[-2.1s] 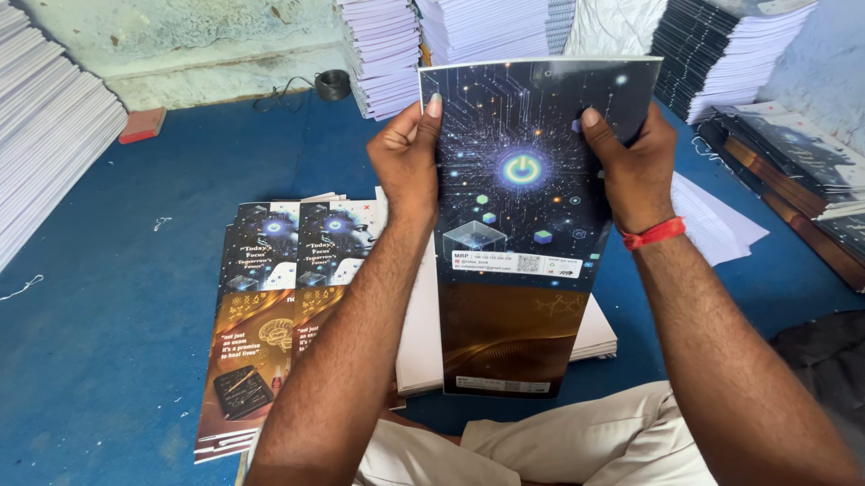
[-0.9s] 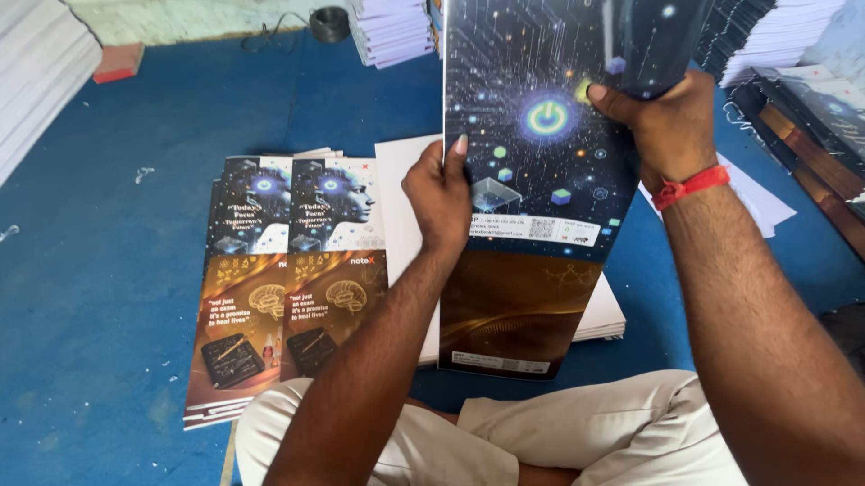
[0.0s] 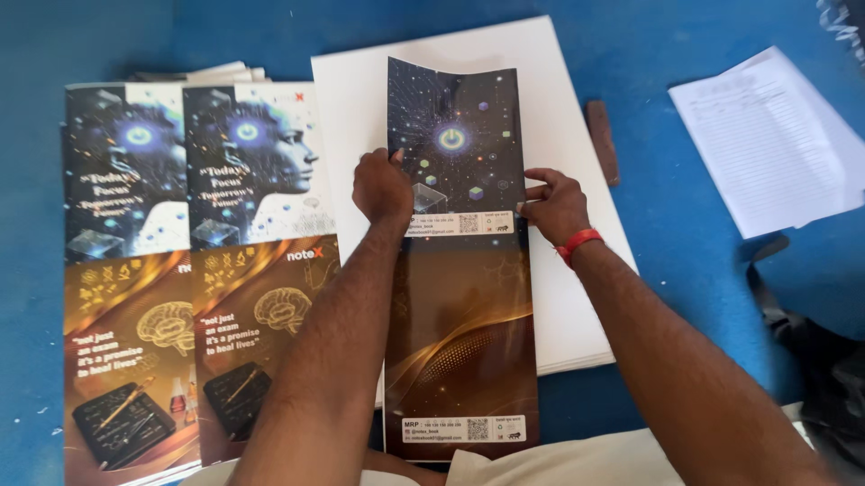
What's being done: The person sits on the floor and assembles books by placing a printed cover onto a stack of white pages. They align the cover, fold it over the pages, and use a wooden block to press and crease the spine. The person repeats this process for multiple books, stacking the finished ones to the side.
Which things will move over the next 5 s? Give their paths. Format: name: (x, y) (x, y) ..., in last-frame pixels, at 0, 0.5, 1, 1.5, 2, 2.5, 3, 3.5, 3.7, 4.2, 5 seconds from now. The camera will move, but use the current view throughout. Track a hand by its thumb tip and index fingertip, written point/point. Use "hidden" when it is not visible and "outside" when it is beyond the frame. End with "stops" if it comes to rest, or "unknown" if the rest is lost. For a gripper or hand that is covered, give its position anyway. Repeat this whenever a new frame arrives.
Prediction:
folded book with printed cover: (459, 250) (453, 259) (448, 262) (446, 264) (444, 266) (443, 267) (444, 267) (452, 267) stops
flat brown wooden block: (603, 142) (603, 142) (594, 149) (499, 213) (499, 190) (480, 139) (474, 101) (599, 143) (627, 166) (650, 196) (650, 196)
left hand: (398, 152)/(391, 166) (404, 184)/(406, 166) (411, 194)/(399, 164) (412, 198)/(398, 167) (411, 201)/(396, 172) (412, 204)/(397, 173) (412, 204)/(397, 175) (411, 201)/(398, 170) (408, 197)/(395, 166) (424, 205)/(407, 171) (645, 485)/(633, 451)
right hand: (523, 208)/(527, 175) (513, 223)/(515, 194) (591, 166)/(614, 147) (524, 231)/(503, 208) (522, 207)/(499, 189) (503, 145)/(480, 134) (491, 108)/(481, 104) (606, 149)/(612, 149) (634, 181)/(640, 178) (593, 269)/(592, 248) (445, 233)/(436, 226)

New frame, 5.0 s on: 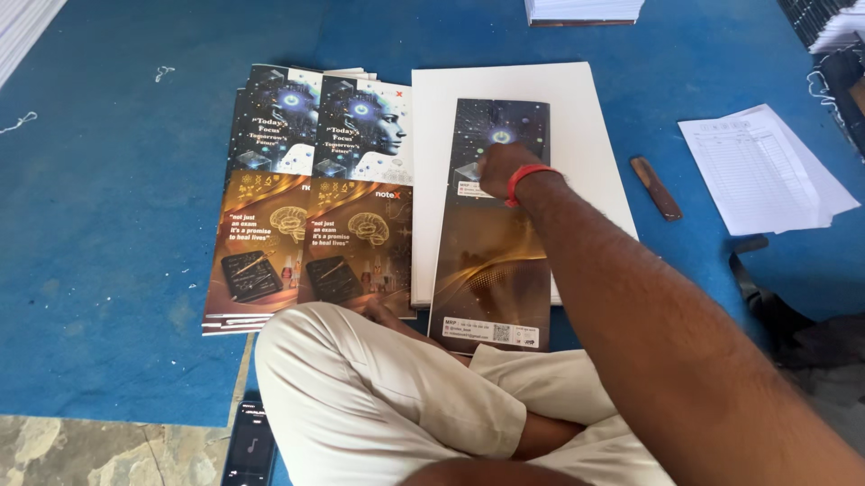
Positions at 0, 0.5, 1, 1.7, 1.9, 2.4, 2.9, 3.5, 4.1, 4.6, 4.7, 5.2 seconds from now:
folded book with printed cover: (496, 213) (496, 213) (496, 213) (509, 211) (522, 190) (498, 182) (378, 170) (316, 191) stops
left hand: (627, 395)/(622, 376) (653, 433)/(647, 420) (672, 485)/outside (519, 257)/(500, 256) (556, 206)/(531, 218) (467, 177)/(474, 167) (333, 175)/(320, 165) (271, 219)/(227, 202) (469, 213)/(449, 174) (494, 279)/(483, 217) (494, 278)/(483, 216) (478, 297)/(476, 254)
right hand: (491, 178)/(485, 176) (496, 185)/(501, 189) (523, 193)/(525, 193) (540, 280)/(554, 258) (545, 249)/(554, 215) (536, 262)/(534, 249) (573, 284)/(576, 264) (575, 291)/(577, 266) (574, 291)/(575, 267) (573, 285)/(575, 265) (578, 274)/(585, 255) (602, 263)/(635, 238)

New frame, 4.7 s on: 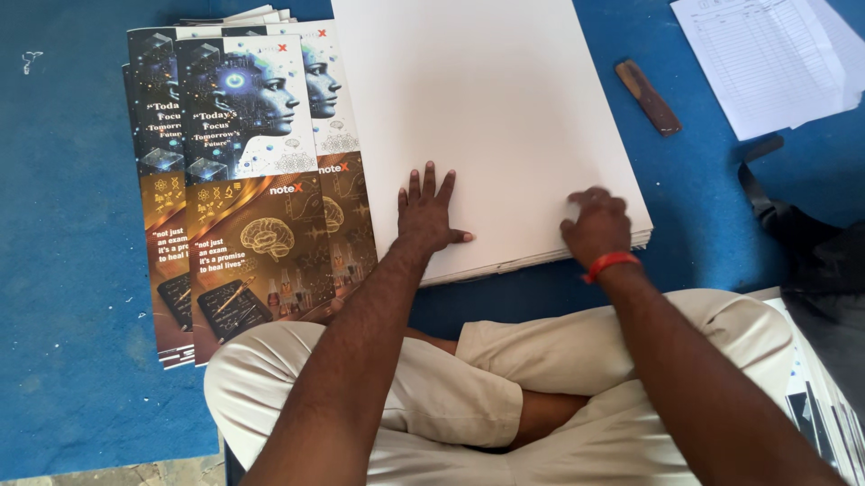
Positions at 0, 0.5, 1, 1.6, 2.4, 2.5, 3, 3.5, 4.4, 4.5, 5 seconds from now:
printed cover with white pages: (482, 117) (490, 129) (504, 136) (491, 156) (488, 154) (486, 155) (485, 156) (486, 161) stops
left hand: (472, 242)/(451, 172) (456, 269)/(448, 219) (462, 279)/(457, 215) (455, 286)/(446, 248) (449, 281)/(441, 271) (441, 277)/(438, 277) (439, 276)/(440, 280) (453, 277)/(446, 273) (447, 256)/(442, 252) stops
right hand: (565, 226)/(572, 201) (591, 207)/(627, 171) (618, 206)/(643, 175) (637, 215)/(671, 196) (631, 220)/(652, 201) (628, 222)/(648, 204) (630, 225)/(643, 203) (631, 219)/(641, 199) (704, 173)/(658, 173) (693, 169)/(659, 166) (653, 176)/(661, 150)

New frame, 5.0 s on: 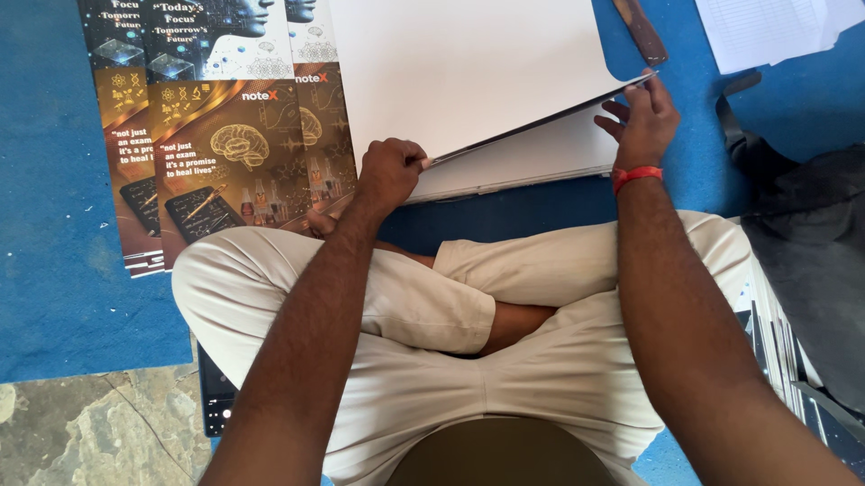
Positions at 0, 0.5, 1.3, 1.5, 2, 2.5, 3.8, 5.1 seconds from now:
printed cover with white pages: (473, 45) (463, 42) (465, 47) (465, 46) (475, 44) (478, 47) (476, 43) (539, 48)
left hand: (429, 161)/(426, 160) (429, 166)/(426, 165) (489, 188)/(509, 162) (488, 190)/(503, 164) (465, 201)/(461, 187) (349, 237)/(363, 189) (382, 144)/(355, 116) (418, 150)/(383, 116)
right hand: (634, 91)/(644, 69) (578, 122)/(605, 74) (519, 156)/(519, 153) (519, 156)/(521, 155) (533, 153)/(529, 156) (536, 156)/(532, 162) (611, 139)/(645, 112) (684, 113)/(717, 75)

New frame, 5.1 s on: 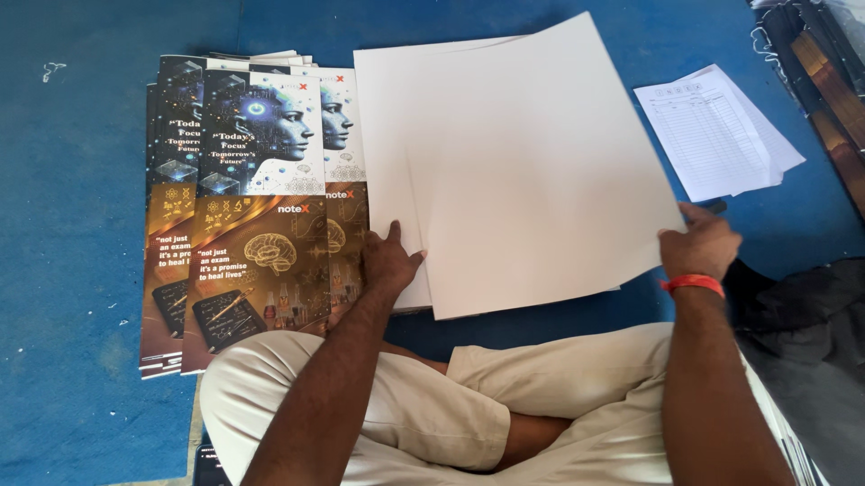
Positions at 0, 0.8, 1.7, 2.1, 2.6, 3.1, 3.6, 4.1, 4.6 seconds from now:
printed cover with white pages: (534, 175) (512, 178) (482, 136) (475, 142) (477, 158) stops
left hand: (425, 253)/(393, 222) (438, 260)/(436, 227) (495, 178)/(485, 141) (479, 192)/(469, 156) (469, 200)/(460, 172) (441, 174)/(431, 179) (429, 182)/(429, 187) (428, 185)/(427, 192) (445, 210)/(437, 185)
right hand: (661, 233)/(684, 204) (564, 217)/(552, 197) (456, 272)/(451, 249) (455, 238)/(453, 215) (474, 181)/(481, 133) (468, 192)/(480, 141) (465, 197)/(477, 139) (465, 199)/(480, 143) (459, 194)/(477, 138)

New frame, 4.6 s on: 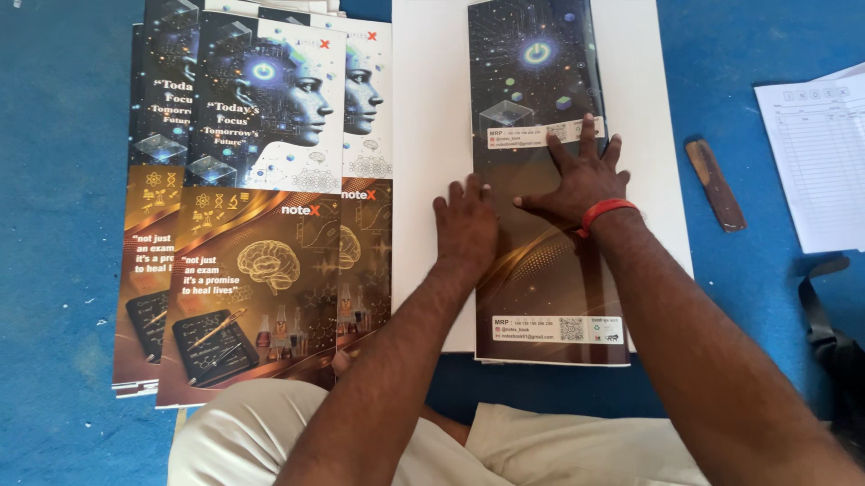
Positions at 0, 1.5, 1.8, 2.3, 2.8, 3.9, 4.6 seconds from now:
printed cover with white pages: (543, 169) (539, 175) (540, 176) (538, 176) (539, 175) (516, 156) (512, 155)
left hand: (494, 221)/(488, 187) (501, 190)/(493, 149) (511, 196)/(486, 153) (508, 196)/(483, 155) (508, 196)/(483, 155) (487, 182)/(460, 142) (484, 182)/(458, 142)
right hand: (517, 209)/(550, 135) (510, 181)/(534, 112) (509, 181)/(534, 111) (515, 183)/(535, 113) (557, 171)/(565, 149) (563, 140)/(569, 139) (701, 187)/(714, 176)

